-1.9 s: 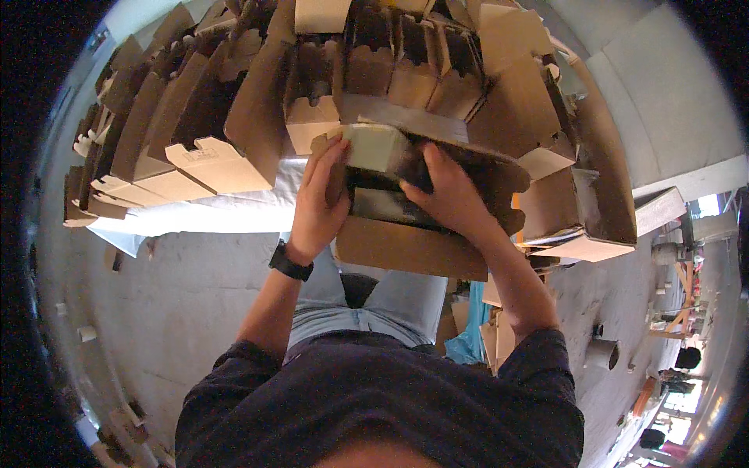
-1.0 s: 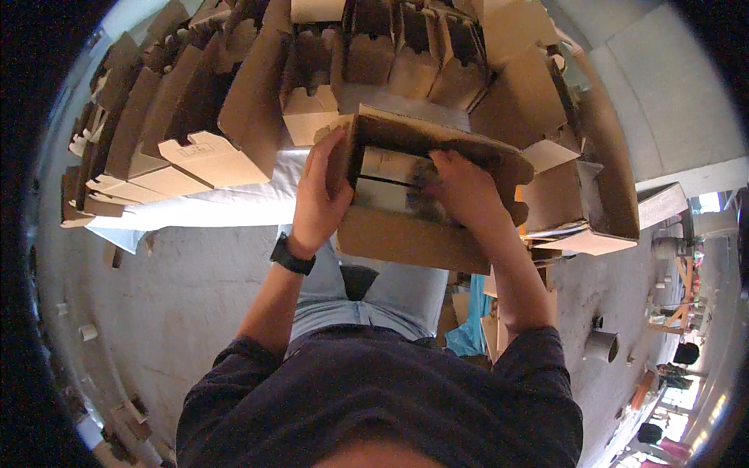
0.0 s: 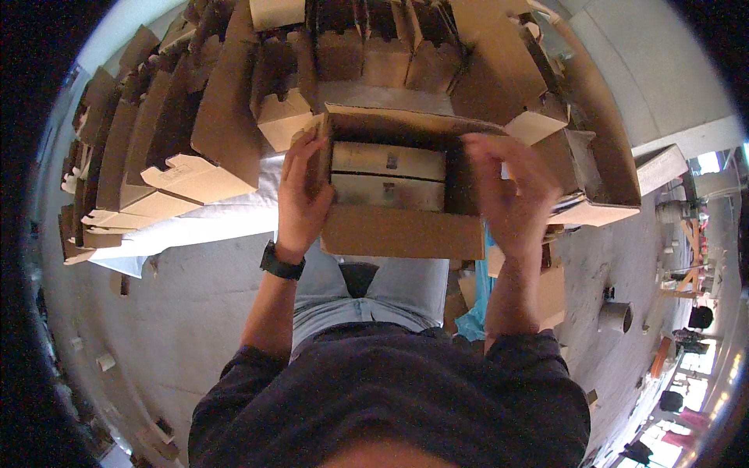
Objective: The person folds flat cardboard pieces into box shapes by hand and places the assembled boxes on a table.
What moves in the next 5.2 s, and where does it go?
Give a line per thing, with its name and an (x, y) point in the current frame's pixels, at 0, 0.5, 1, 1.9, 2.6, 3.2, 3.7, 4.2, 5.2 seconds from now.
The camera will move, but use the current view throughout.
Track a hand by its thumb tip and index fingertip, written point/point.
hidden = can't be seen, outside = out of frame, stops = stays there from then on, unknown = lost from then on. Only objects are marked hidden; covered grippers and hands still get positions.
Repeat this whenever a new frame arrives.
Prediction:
left hand: (319, 186)/(323, 141) (318, 185)/(339, 127) (343, 161)/(337, 104) (341, 164)/(337, 107) (335, 164)/(316, 112) (321, 169)/(321, 115) (319, 172)/(330, 125) (320, 171)/(333, 129) (301, 203)/(289, 184)
right hand: (474, 155)/(478, 137) (506, 188)/(499, 166) (496, 190)/(488, 162) (467, 181)/(487, 145) (475, 176)/(495, 132) (473, 178)/(490, 132) (470, 182)/(483, 137) (475, 164)/(482, 141) (481, 167)/(488, 144)

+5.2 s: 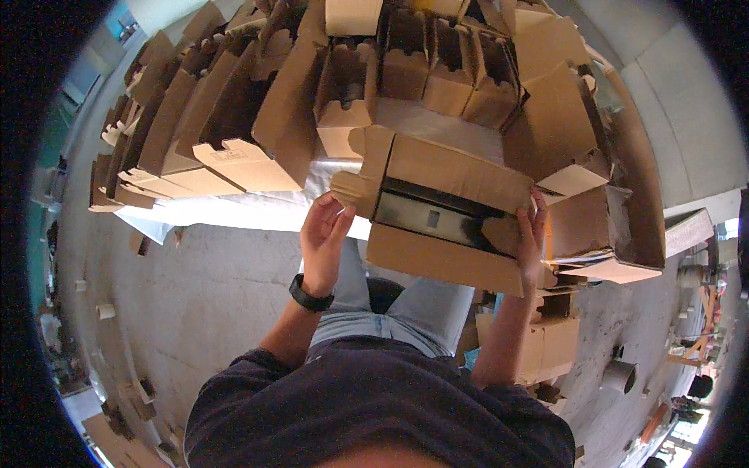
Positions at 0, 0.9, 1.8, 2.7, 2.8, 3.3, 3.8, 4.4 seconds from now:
brown cardboard box with notched flaps: (447, 215) (451, 216) (448, 217) (452, 209) (454, 208) (458, 196) (453, 204) (455, 205)
left hand: (349, 213)/(340, 192) (358, 211)/(377, 184) (357, 219)/(387, 190) (364, 209)/(366, 170) (363, 208)/(369, 168) (368, 209)/(370, 166) (373, 212)/(367, 164) (383, 189)/(379, 156)
right hand: (522, 211)/(532, 189) (520, 212)/(533, 189) (516, 209)/(527, 187) (521, 199)/(527, 187) (528, 195)/(531, 182) (529, 181)/(555, 156) (501, 229)/(522, 176) unknown

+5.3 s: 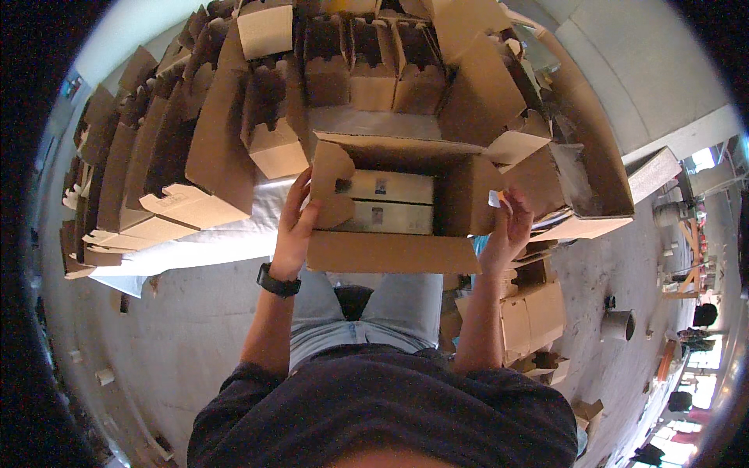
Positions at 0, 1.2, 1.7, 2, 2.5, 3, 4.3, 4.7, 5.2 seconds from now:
left hand: (315, 202)/(309, 169) (316, 199)/(314, 171) (316, 199)/(313, 170) (317, 199)/(312, 170) (317, 200)/(324, 169) (314, 201)/(325, 176) stops
right hand: (501, 208)/(514, 192) (485, 184)/(491, 154) (484, 188)/(489, 161) (487, 194)/(483, 174) (485, 205)/(468, 185) (496, 201)/(495, 180) (479, 238)/(480, 201) (449, 252)/(467, 202) (453, 246)/(470, 201)

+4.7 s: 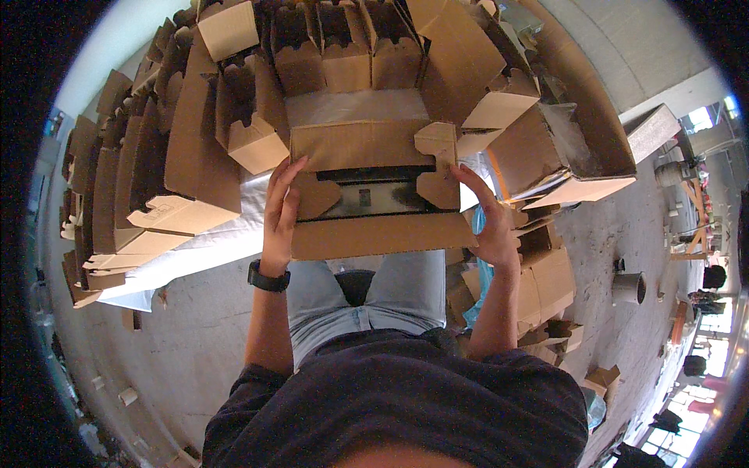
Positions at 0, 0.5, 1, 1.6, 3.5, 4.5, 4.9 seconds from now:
brown cardboard box with notched flaps: (377, 191) (377, 185) (368, 175) (371, 172) (81, 187) hidden hidden
left hand: (294, 190)/(304, 163) (297, 191)/(307, 164) (257, 197)/(300, 163) (314, 203)/(285, 154) (175, 225)/(136, 163) unknown
right hand: (444, 226)/(457, 172) (448, 220)/(461, 171) (469, 215)/(462, 170) (452, 189)/(473, 166) (475, 170)/(465, 153) (406, 162)/(415, 154) (411, 164)/(421, 155)

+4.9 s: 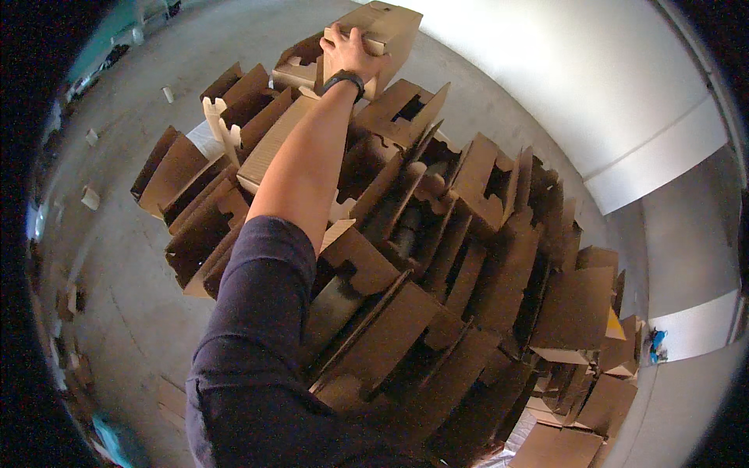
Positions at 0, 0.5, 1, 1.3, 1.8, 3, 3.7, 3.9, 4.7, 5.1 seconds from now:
brown cardboard box with notched flaps: (377, 42) (375, 48) (374, 80) (367, 78) (367, 78) hidden hidden hidden hidden hidden
brown cardboard box with notched flaps: (300, 61) (300, 61) (300, 61) (322, 53) (319, 44) hidden (491, 459) (492, 460) (496, 465) outside
left hand: (385, 57)/(359, 33) (377, 51)/(343, 30) (377, 95)/(348, 67) (343, 62)/(325, 58) (340, 42)/(329, 28) unknown
right hand: (485, 436)/(495, 436) (488, 438)/(497, 438) (488, 441)/(497, 441) (487, 443)/(496, 443) (483, 437)/(493, 438) (492, 461)/(505, 455) (453, 464)/(469, 456) outside/(482, 466) outside/(495, 464) outside

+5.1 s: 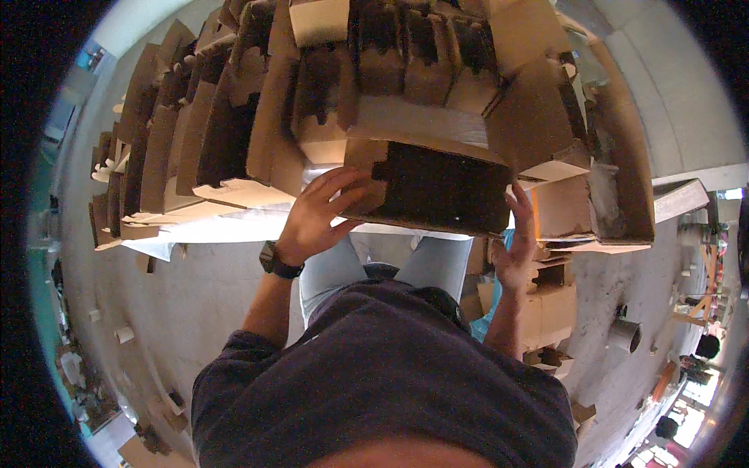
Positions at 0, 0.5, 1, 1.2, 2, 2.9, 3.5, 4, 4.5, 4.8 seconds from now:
brown cardboard box with notched flaps: (428, 187) (431, 188) (433, 176) (425, 175) (428, 176) (421, 174) (423, 173) (425, 172) (408, 173) (428, 162)
small silver carton: hidden hidden hidden hidden hidden (583, 99) (582, 100) (637, 81) (507, 129) (435, 181)
left hand: (355, 218)/(364, 185) (367, 211)/(389, 192) (355, 210)/(357, 186) (360, 214)/(343, 183) (358, 213)/(346, 180) (359, 206)/(344, 179) (359, 206)/(342, 178) (361, 206)/(347, 174) (366, 211)/(349, 173) (363, 209)/(341, 172)
right hand: (494, 238)/(513, 192) (486, 233)/(502, 196) (488, 228)/(520, 192) (495, 231)/(525, 191) (506, 235)/(523, 194) (558, 120)/(563, 104) (566, 119)/(578, 107) (649, 120)/(635, 102) (506, 231)/(525, 166) (480, 221)/(482, 167)

